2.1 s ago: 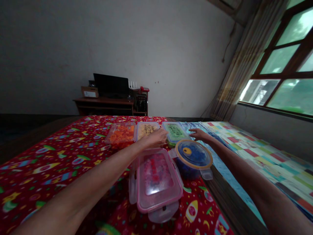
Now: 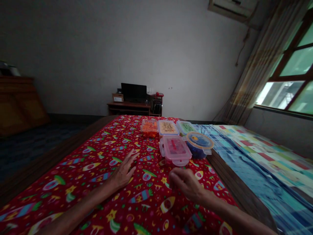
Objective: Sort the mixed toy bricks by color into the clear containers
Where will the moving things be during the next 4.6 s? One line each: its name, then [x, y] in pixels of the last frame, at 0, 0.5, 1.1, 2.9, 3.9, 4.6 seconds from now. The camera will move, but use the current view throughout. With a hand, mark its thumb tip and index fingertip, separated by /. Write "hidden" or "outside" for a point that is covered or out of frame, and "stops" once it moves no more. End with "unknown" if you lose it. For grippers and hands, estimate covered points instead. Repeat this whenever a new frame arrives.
left hand: [135, 164]/[140, 155] [134, 168]/[142, 164] [134, 168]/[142, 164] [142, 148]/[148, 149] [148, 138]/[152, 140] [150, 134]/[152, 132]
right hand: [171, 174]/[174, 186] [134, 199]/[137, 200] [134, 200]/[136, 200] [191, 113]/[188, 117] unknown

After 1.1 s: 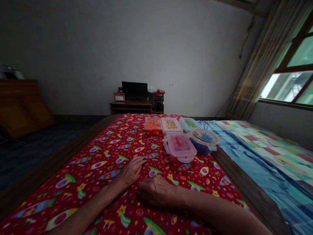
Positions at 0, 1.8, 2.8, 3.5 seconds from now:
left hand: [140, 165]/[147, 162] [147, 146]/[153, 147] [152, 136]/[156, 138] [154, 132]/[155, 130]
right hand: [142, 196]/[144, 196] [195, 109]/[192, 113] unknown

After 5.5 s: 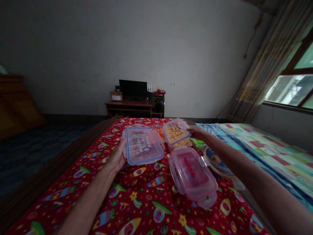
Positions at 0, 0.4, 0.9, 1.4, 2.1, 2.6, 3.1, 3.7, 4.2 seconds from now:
clear blue-rimmed lid with lettering: [143, 144] [145, 145] [144, 145] [150, 147] [147, 148] [137, 180] [136, 198] [136, 203] [134, 198]
clear blue-rimmed lid with lettering: [176, 131] [170, 126] [171, 123] [149, 143] [147, 144] [138, 175] [137, 192] [137, 197] [135, 191]
round orange-rimmed lid: [219, 163] [219, 163] [219, 163] [219, 163] [224, 161] [222, 159] [220, 145] [133, 190] [132, 183]
left hand: [128, 140]/[134, 139] [130, 140]/[136, 139] [128, 141]/[136, 139] [134, 142]/[142, 140] [136, 146]/[138, 141] [125, 173]/[129, 168] [122, 186]/[127, 184] [113, 183]/[127, 183] [121, 188]/[123, 182]
right hand: [183, 125]/[185, 127] [173, 119]/[175, 120] [175, 114]/[177, 115] [135, 163]/[136, 163] [216, 153]/[212, 145] [229, 154]/[234, 158] [231, 124]/[232, 136] [111, 221]/[112, 220] [192, 154]/[191, 152]

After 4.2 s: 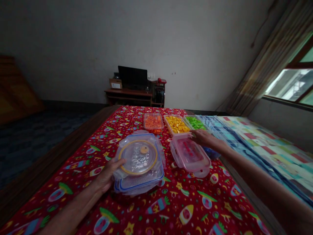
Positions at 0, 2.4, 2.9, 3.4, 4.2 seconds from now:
clear blue-rimmed lid with lettering: [140, 168] [133, 173] stops
clear blue-rimmed lid with lettering: [140, 164] [133, 169] stops
round orange-rimmed lid: [138, 157] [130, 159] [130, 159] [130, 159] hidden
clear pink-rimmed lid: [190, 154] [131, 162] stops
thin clear plastic lid: [153, 121] hidden [154, 121] [153, 121] [129, 153]
left hand: [129, 161]/[130, 157] [116, 153]/[115, 155] [117, 148]/[116, 146] [117, 149]/[115, 147] [115, 151]/[115, 151]

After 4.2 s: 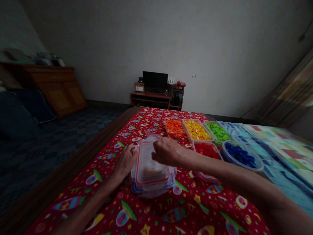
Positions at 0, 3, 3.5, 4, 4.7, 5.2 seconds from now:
thin clear plastic lid: [153, 155] [128, 123] stops
clear container for orange bricks: [174, 128] [175, 128] [160, 133] [129, 155] [138, 153] [138, 146]
clear container for red bricks: [207, 155] [207, 155] [212, 160] [203, 160] [164, 152] [158, 149]
left hand: [138, 150]/[137, 149] [171, 127]/[166, 131] [147, 132]/[144, 134] [127, 144]/[119, 148] [144, 170]/[138, 150] [138, 166]/[145, 153]
right hand: [154, 154]/[157, 153] [214, 135]/[213, 139] [226, 166]/[216, 160] [214, 158]/[215, 166] [161, 168]/[160, 149] [160, 163]/[156, 143]

